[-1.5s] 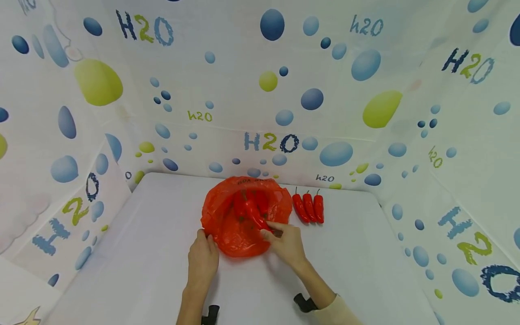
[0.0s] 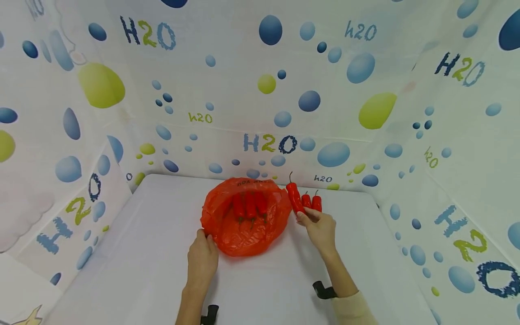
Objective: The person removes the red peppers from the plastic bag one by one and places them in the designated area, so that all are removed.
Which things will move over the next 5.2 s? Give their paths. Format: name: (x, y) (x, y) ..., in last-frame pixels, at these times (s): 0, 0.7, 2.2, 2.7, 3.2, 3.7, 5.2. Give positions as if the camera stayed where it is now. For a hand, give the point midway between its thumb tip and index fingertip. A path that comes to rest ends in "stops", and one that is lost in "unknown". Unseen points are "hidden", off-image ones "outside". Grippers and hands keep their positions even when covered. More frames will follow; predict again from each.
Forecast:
red pepper: (295, 198) (315, 200) (328, 207) stops
right hand: (295, 210) (313, 209) (325, 217) (325, 217) (324, 218) (326, 214) (271, 198)

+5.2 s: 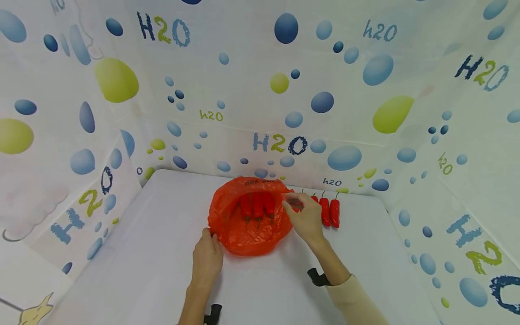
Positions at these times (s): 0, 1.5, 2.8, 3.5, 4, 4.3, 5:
red pepper: (269, 204) (269, 207) (270, 204) (271, 205) (273, 207) (277, 207) (294, 209)
right hand: (278, 200) (263, 216) (265, 212) (267, 209) (270, 213) (277, 215) (292, 219)

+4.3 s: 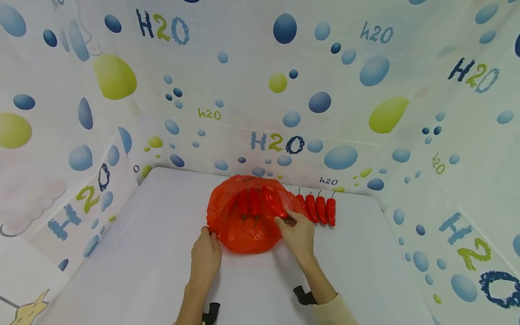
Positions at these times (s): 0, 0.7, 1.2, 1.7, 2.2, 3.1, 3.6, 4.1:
red pepper: (275, 205) (291, 207) (301, 210) (312, 217) (322, 224) (333, 235) (333, 239) (333, 240)
right hand: (274, 213) (289, 217) (300, 220) (309, 225) (319, 232) (329, 243) (331, 248) (331, 248)

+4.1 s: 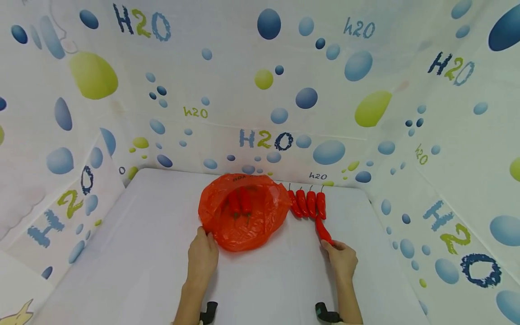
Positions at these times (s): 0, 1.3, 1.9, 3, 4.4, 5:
right hand: (322, 241) (298, 205) (264, 197) (245, 204) stops

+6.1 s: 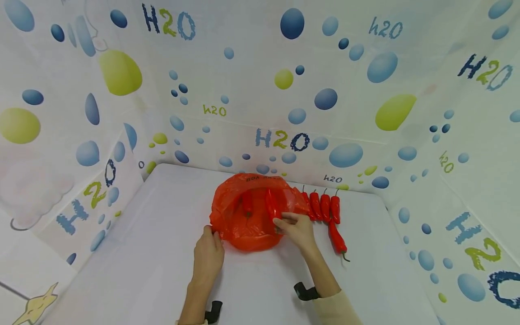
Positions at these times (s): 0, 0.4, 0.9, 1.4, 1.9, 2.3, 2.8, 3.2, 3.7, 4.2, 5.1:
red pepper: (273, 206) (282, 207) (294, 208) (309, 212) (322, 219) (327, 225) (329, 233) stops
right hand: (272, 215) (279, 218) (292, 219) (305, 222) (317, 229) (323, 235) (326, 242) (326, 244) (328, 245) (330, 242) (309, 216)

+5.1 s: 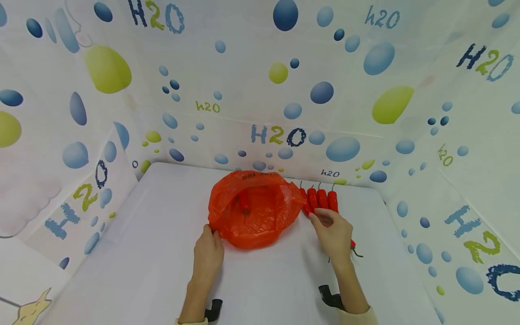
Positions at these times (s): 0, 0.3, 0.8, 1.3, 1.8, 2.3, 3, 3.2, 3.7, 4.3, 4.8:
right hand: (306, 213) (287, 206) (267, 199) (253, 200) (243, 199) (241, 203) (241, 207) (242, 207) (242, 203) (248, 206) (250, 209)

